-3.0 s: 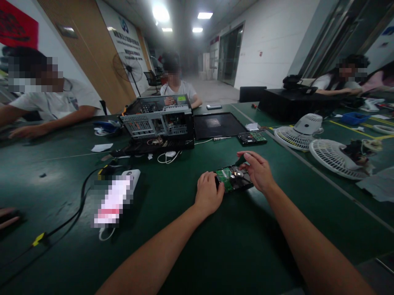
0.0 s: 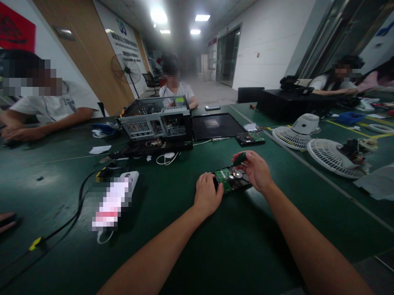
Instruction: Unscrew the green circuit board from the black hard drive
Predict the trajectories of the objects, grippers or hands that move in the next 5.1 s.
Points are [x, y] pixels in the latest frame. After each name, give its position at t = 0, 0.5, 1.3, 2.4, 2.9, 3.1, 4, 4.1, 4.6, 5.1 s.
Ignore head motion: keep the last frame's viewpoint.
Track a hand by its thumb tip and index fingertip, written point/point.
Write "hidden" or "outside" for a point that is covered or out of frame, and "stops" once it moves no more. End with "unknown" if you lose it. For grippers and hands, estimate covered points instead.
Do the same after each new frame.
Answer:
screwdriver with dark green handle: [239, 160] [238, 159] [238, 160] [238, 160] [238, 162] [238, 160] [244, 156] [252, 153] [252, 161] [244, 166]
left hand: [220, 183]/[216, 175] [220, 183]/[217, 176] [220, 183]/[216, 175] [220, 183]/[216, 175] [220, 183]/[216, 175] [220, 183]/[216, 175] [232, 193]/[226, 178] [234, 197]/[227, 179] [226, 190]/[224, 176] [225, 184]/[219, 173]
right hand: [247, 153]/[240, 154] [247, 153]/[238, 155] [245, 154]/[239, 154] [245, 154]/[239, 154] [243, 154]/[237, 155] [246, 152]/[238, 155] [238, 158]/[242, 152] [245, 154]/[249, 149] [246, 160]/[247, 160] [235, 166]/[240, 171]

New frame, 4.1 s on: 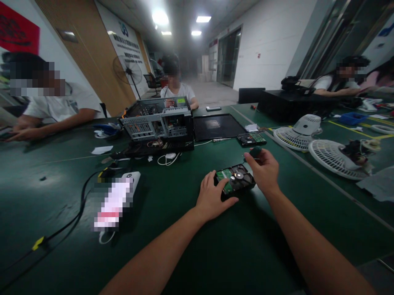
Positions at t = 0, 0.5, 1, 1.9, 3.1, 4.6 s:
black hard drive with green circuit board: [235, 179] [231, 178] [227, 184] [226, 186] stops
screwdriver with dark green handle: [253, 154] [253, 162] [245, 167] hidden hidden [235, 172]
left hand: [236, 198]/[228, 180] [227, 191]/[225, 177] [226, 185]/[220, 174] [226, 184]/[218, 174] [223, 183]/[214, 171] [229, 188]/[226, 177]
right hand: [246, 155]/[250, 150] [247, 161]/[248, 161] [236, 167]/[241, 171] [248, 164]/[245, 158] [243, 164]/[244, 165] [231, 171]/[230, 173]

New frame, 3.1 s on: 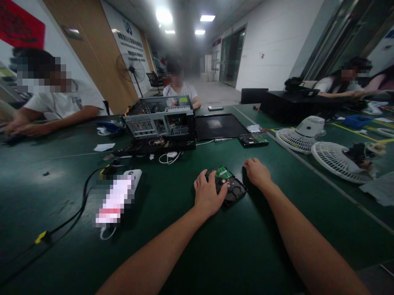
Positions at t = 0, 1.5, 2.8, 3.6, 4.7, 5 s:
screwdriver with dark green handle: hidden [236, 172] [248, 159] [245, 160] [242, 160] [241, 158]
left hand: [225, 183]/[216, 170] [230, 188]/[227, 177] stops
right hand: [245, 164]/[246, 165] [232, 171]/[232, 173] [249, 152]/[254, 148] [246, 154]/[251, 150] [243, 157]/[246, 143] [239, 159]/[247, 144]

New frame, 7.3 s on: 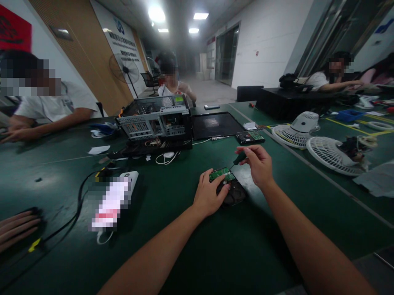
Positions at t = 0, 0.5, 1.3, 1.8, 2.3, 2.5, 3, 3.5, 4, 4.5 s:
right hand: [246, 149]/[245, 150] [244, 153]/[237, 154] [240, 154]/[239, 158] [245, 150]/[234, 153] [244, 151]/[236, 153] [246, 151]/[236, 154] [246, 151]/[237, 153] [245, 152]/[239, 155] [243, 156]/[238, 156] [244, 150]/[235, 150]

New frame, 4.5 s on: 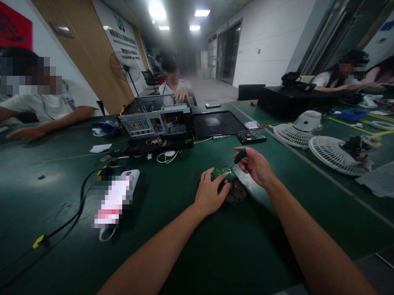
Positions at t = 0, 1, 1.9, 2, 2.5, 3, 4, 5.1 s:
left hand: [228, 184]/[226, 174] [228, 184]/[225, 174] [228, 184]/[226, 175] [228, 184]/[226, 174] [224, 182]/[226, 174] [224, 182]/[226, 174] [206, 175]/[213, 171] [210, 175]/[213, 170]

